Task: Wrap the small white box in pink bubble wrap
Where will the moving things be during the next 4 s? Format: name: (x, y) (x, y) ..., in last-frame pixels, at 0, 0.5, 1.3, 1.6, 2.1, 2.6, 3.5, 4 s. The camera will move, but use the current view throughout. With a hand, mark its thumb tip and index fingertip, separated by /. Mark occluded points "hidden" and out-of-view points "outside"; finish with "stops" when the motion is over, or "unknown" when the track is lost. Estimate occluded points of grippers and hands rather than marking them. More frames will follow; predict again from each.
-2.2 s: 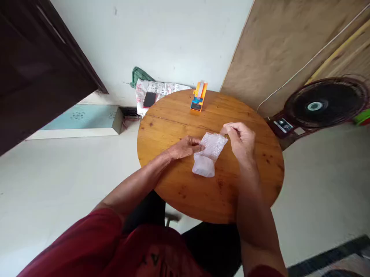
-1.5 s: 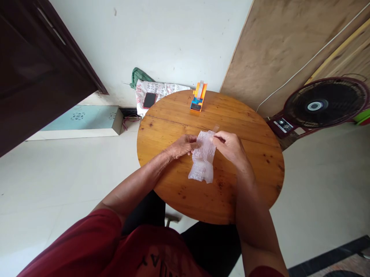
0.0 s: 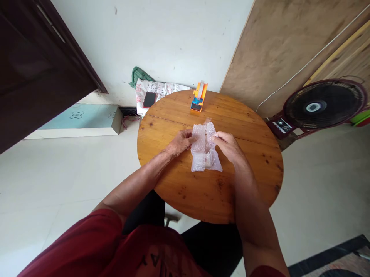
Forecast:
left hand: (198, 140)/(196, 140) (195, 133)/(190, 131) (195, 136)/(192, 137) (192, 130)/(187, 134) (188, 132)/(189, 129) (199, 138)/(197, 139) (200, 143)/(198, 144) (200, 144)/(198, 145)
right hand: (213, 138)/(216, 144) (212, 136)/(216, 142) (215, 136)/(223, 143) (219, 137)/(225, 144) (223, 139)/(225, 145) (219, 138)/(220, 143) (216, 140)/(220, 145) (215, 139)/(216, 144)

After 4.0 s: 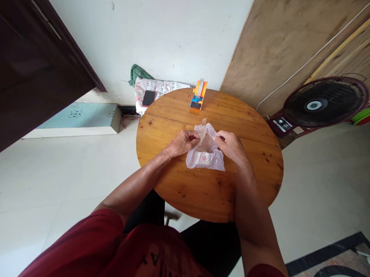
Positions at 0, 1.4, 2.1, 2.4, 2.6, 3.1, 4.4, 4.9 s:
pink bubble wrap sheet: (205, 148) (208, 144) (208, 144) (209, 144) (211, 141) (204, 145) (200, 146) (195, 146)
left hand: (200, 143)/(198, 144) (194, 134)/(196, 127) (190, 134)/(191, 136) (193, 133)/(196, 130) (208, 149)/(213, 150) (195, 168)/(194, 155) (201, 171)/(211, 150) (201, 171)/(207, 153)
right hand: (215, 138)/(216, 143) (227, 140)/(225, 145) (227, 140)/(225, 143) (227, 141)/(225, 144) (227, 140)/(225, 143) (227, 141)/(225, 144) (222, 138)/(222, 141) (196, 148)/(189, 146)

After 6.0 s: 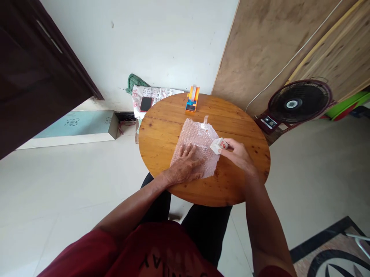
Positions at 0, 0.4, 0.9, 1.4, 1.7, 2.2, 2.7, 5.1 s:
small white box: (217, 146) (235, 147) (235, 147) (235, 147) (235, 147) (235, 147) (235, 147) (190, 142)
left hand: (201, 175)/(205, 160) (202, 176)/(205, 160) (199, 174)/(205, 158) (200, 150)/(203, 146) (199, 153)/(202, 145) (201, 161)/(204, 145) (203, 166)/(207, 150) (205, 159)/(206, 142)
right hand: (221, 151)/(218, 144) (238, 147)/(243, 140) (200, 151)/(196, 144) (205, 153)/(205, 142) (207, 156)/(205, 143) (208, 157)/(207, 144) (210, 152)/(209, 145) (191, 145)/(189, 132)

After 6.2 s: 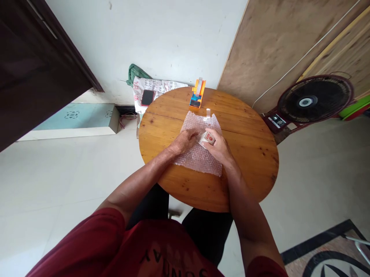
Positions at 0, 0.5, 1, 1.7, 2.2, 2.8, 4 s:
pink bubble wrap sheet: (199, 145) (201, 145) (201, 145) (200, 144) (202, 142) (206, 134) (207, 134)
left hand: (193, 139)/(201, 136) (199, 139)/(204, 139) (196, 139)/(204, 137) (191, 137)/(198, 131) (194, 171)/(198, 155) (200, 144)/(199, 144) (207, 142)/(200, 140)
right hand: (202, 142)/(203, 129) (204, 147)/(202, 137) (203, 146)/(200, 136) (205, 148)/(201, 136) (205, 148)/(201, 137) (205, 145)/(203, 133) (210, 138)/(210, 140)

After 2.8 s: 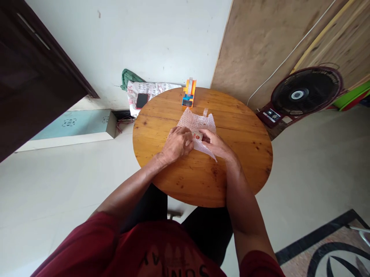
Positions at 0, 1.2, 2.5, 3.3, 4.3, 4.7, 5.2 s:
left hand: (192, 142)/(192, 142) (199, 139)/(192, 138) (196, 135)/(188, 138) (182, 132)/(174, 135) (184, 135)/(176, 124) (186, 133)/(184, 134) (197, 134)/(193, 133)
right hand: (198, 142)/(195, 131) (202, 135)/(202, 138) (195, 139)/(194, 141) stops

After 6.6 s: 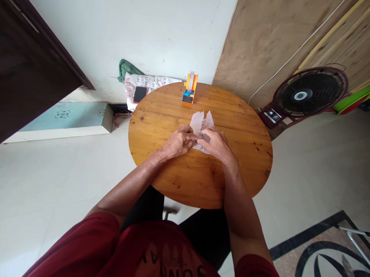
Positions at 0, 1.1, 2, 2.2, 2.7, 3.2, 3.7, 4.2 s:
left hand: (193, 142)/(199, 142) (191, 143)/(199, 142) (192, 144)/(201, 142) (193, 145)/(201, 143) (193, 144)/(202, 141) (194, 145)/(198, 146) (196, 138)/(195, 141) (200, 140)/(194, 141)
right hand: (197, 139)/(198, 138) (206, 141)/(212, 145) (206, 134)/(207, 132) (205, 132)/(206, 130) (203, 133)/(203, 124) (200, 143)/(195, 131) (197, 143)/(192, 128) (202, 145)/(194, 124)

